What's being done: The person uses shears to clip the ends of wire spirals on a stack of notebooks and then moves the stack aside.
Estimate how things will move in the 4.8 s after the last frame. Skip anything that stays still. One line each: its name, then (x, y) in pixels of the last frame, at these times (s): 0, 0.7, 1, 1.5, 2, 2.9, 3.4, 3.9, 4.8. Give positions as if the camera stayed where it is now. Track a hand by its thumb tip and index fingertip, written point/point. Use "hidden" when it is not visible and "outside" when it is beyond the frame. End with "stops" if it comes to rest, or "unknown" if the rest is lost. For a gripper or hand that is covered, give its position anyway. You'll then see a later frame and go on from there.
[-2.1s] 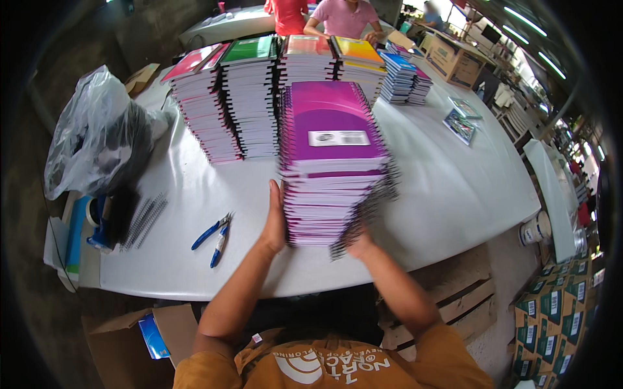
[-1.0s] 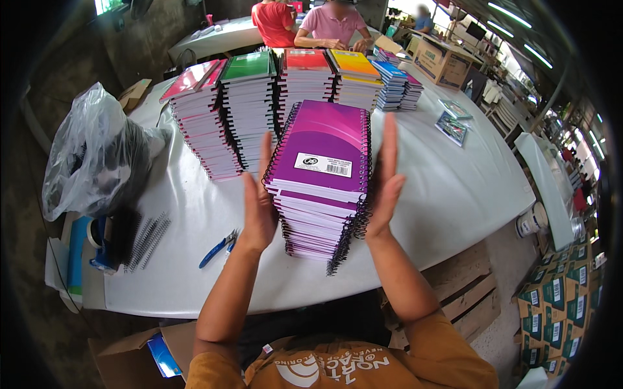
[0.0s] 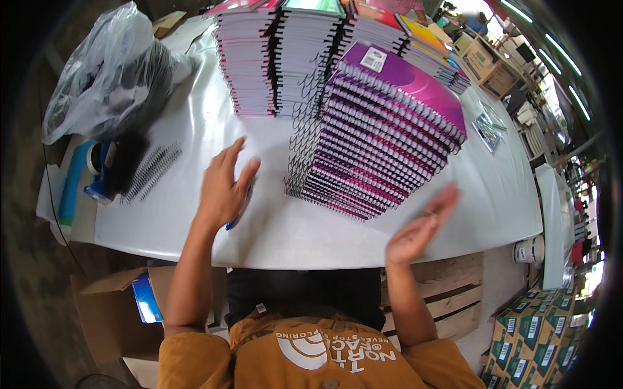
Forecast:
blue-handled wire shears: (234, 220) (299, 229) (318, 230) (308, 224) (309, 221) (309, 222) (311, 221) (309, 217) (306, 217)
left hand: (256, 168)/(243, 146) (296, 224)/(316, 223) (310, 220)/(336, 224) (302, 211)/(326, 222) (301, 208)/(325, 223) (301, 207)/(327, 224) (300, 203)/(330, 219) (297, 199)/(324, 218) (298, 203)/(324, 224)
right hand: (432, 219)/(453, 192) (308, 193)/(301, 185) (305, 195)/(302, 182) (303, 190)/(299, 179) (301, 191)/(299, 177) (300, 185)/(296, 174) (308, 178)/(303, 177) (306, 178)/(299, 178) (308, 171)/(301, 173)

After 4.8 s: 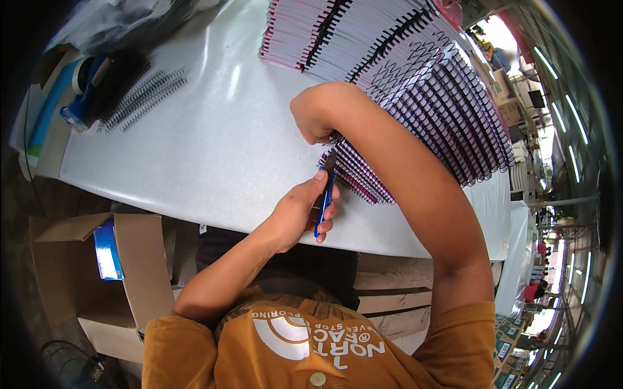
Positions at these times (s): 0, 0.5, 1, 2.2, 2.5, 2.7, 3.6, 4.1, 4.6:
blue-handled wire shears: (326, 187) (333, 188) (341, 182) (344, 175) (340, 178) (340, 178) (350, 178) (355, 176) (367, 176)
bunch of black wire clippings: hidden (339, 130) (340, 127) (336, 122) (336, 122) (337, 120) (363, 106) (368, 105) (372, 93)
left hand: (320, 169)/(340, 198) (325, 165)/(347, 195) (330, 155)/(352, 186) (336, 151)/(361, 176) (332, 150)/(353, 181) (332, 154)/(356, 183) (328, 154)/(367, 185) (342, 147)/(372, 182) (354, 147)/(382, 182)
right hand: (332, 138)/(321, 138) (338, 138)/(326, 135) (338, 134)/(324, 133) (349, 127)/(326, 128) (348, 127)/(324, 129) (347, 125)/(324, 127) (359, 120)/(344, 116) (362, 115)/(344, 110) (372, 99)/(359, 91)

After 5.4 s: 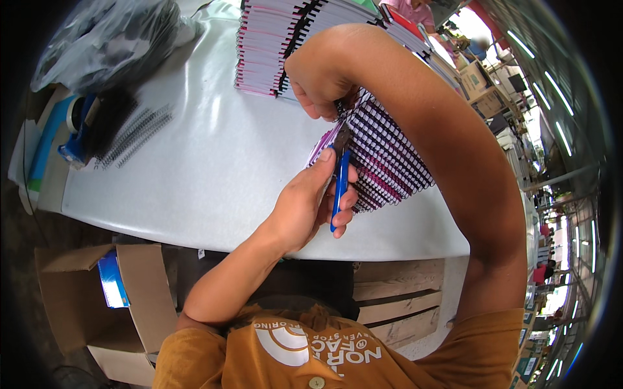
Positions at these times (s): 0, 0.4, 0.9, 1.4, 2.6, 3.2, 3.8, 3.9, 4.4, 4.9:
blue-handled wire shears: (340, 173) (350, 172) (354, 170) (363, 161) (363, 153) (360, 150) (365, 155) (371, 153) (379, 150) (385, 148)
bunch of black wire clippings: (343, 105) (354, 105) hidden hidden hidden hidden (341, 98) (342, 96) (332, 94) (326, 85)
left hand: (316, 150)/(363, 175) (333, 149)/(369, 174) (336, 143)/(370, 171) (343, 135)/(379, 161) (349, 130)/(384, 155) (334, 120)/(383, 149) (335, 120)/(384, 152) (341, 119)/(388, 150) (340, 108)/(394, 146) (349, 108)/(399, 144)
right hand: (341, 107)/(327, 102) (344, 99)/(336, 91) (343, 103)/(335, 93) (342, 101)/(336, 89) (342, 97)/(343, 81) (331, 92)/(338, 77) (327, 85)/(337, 73) (327, 81)/(337, 70) (317, 82)/(330, 72) (307, 70)/(326, 62)

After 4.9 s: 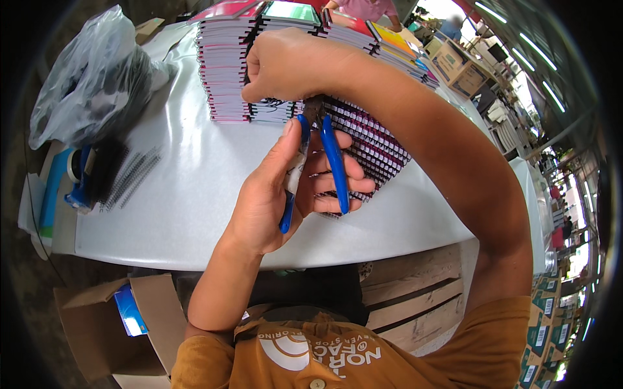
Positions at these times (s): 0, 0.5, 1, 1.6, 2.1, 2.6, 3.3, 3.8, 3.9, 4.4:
blue-handled wire shears: (314, 151) (311, 160) (305, 158) (320, 150) (207, 183) (200, 202) (200, 202) (196, 209) (199, 195) (324, 195)
bunch of black wire clippings: (274, 104) (262, 107) (258, 107) (243, 74) (271, 148) (234, 227) hidden hidden hidden hidden
left hand: (281, 123)/(345, 142) (278, 134)/(342, 150) (270, 132)/(336, 149) (282, 123)/(347, 144) (225, 190)/(205, 174) (214, 208)/(238, 196) (170, 146)/(152, 123) (171, 207)/(181, 194) (176, 201)/(197, 189) (242, 195)/(285, 181)
right hand: (252, 96)/(270, 84) (243, 99)/(262, 88) (236, 98)/(257, 85) (211, 70)/(238, 65) (216, 158)/(237, 158) (219, 232)/(218, 219) (284, 246)/(275, 235) (309, 105)/(327, 89) (308, 106)/(323, 95) (303, 99)/(314, 99)

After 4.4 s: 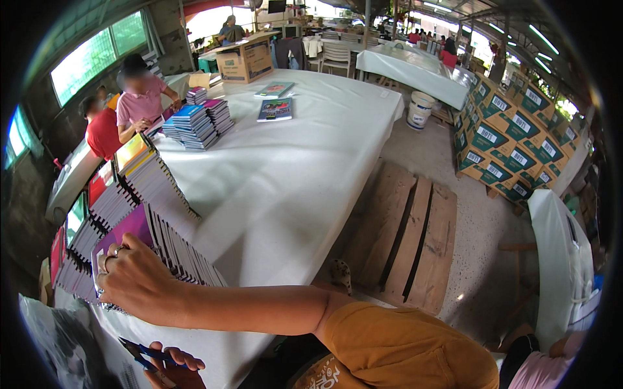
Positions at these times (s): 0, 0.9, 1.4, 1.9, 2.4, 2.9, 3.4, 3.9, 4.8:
blue-handled wire shears: (146, 355) (149, 346) (130, 331) (134, 341) (141, 338) (128, 328) (136, 329) (143, 324) (170, 340)
left hand: (143, 373)/(155, 343) (141, 351)/(164, 318) (127, 333)/(150, 313) (131, 347)/(153, 316) (133, 339)/(155, 312) (137, 328)/(147, 319) (145, 330)/(155, 319) (151, 329)/(156, 321) (149, 352)/(147, 323)
right hand: (112, 297)/(117, 287) (109, 294)/(114, 281) (113, 289)/(113, 275) (126, 293)/(110, 272) (129, 291)/(110, 271) (128, 291)/(109, 270) (135, 290)/(109, 271) (135, 283)/(112, 269) (125, 293)/(108, 273)

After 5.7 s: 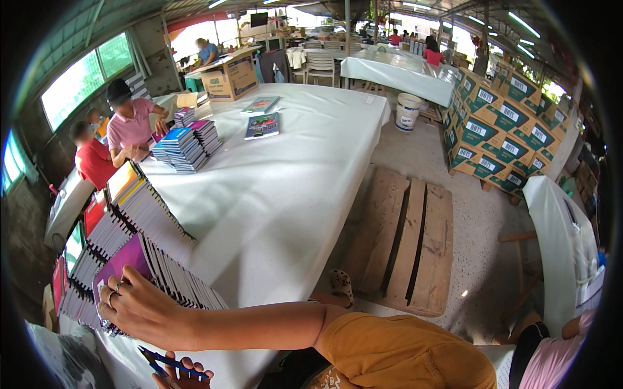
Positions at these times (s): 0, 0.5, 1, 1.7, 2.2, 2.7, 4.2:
blue-handled wire shears: (169, 366) (171, 363) (156, 344) (171, 353) (176, 353) (177, 361) (187, 358)
left hand: (151, 376)/(149, 350) (154, 370)/(172, 343) (157, 353)/(167, 342) (155, 359)/(178, 337) (158, 357)/(181, 337) (162, 366)/(183, 344) (172, 366)/(196, 346)
right hand: (123, 318)/(111, 300) (140, 316)/(105, 301) (144, 315)/(105, 302) (146, 314)/(107, 301) (151, 312)/(102, 300) unknown

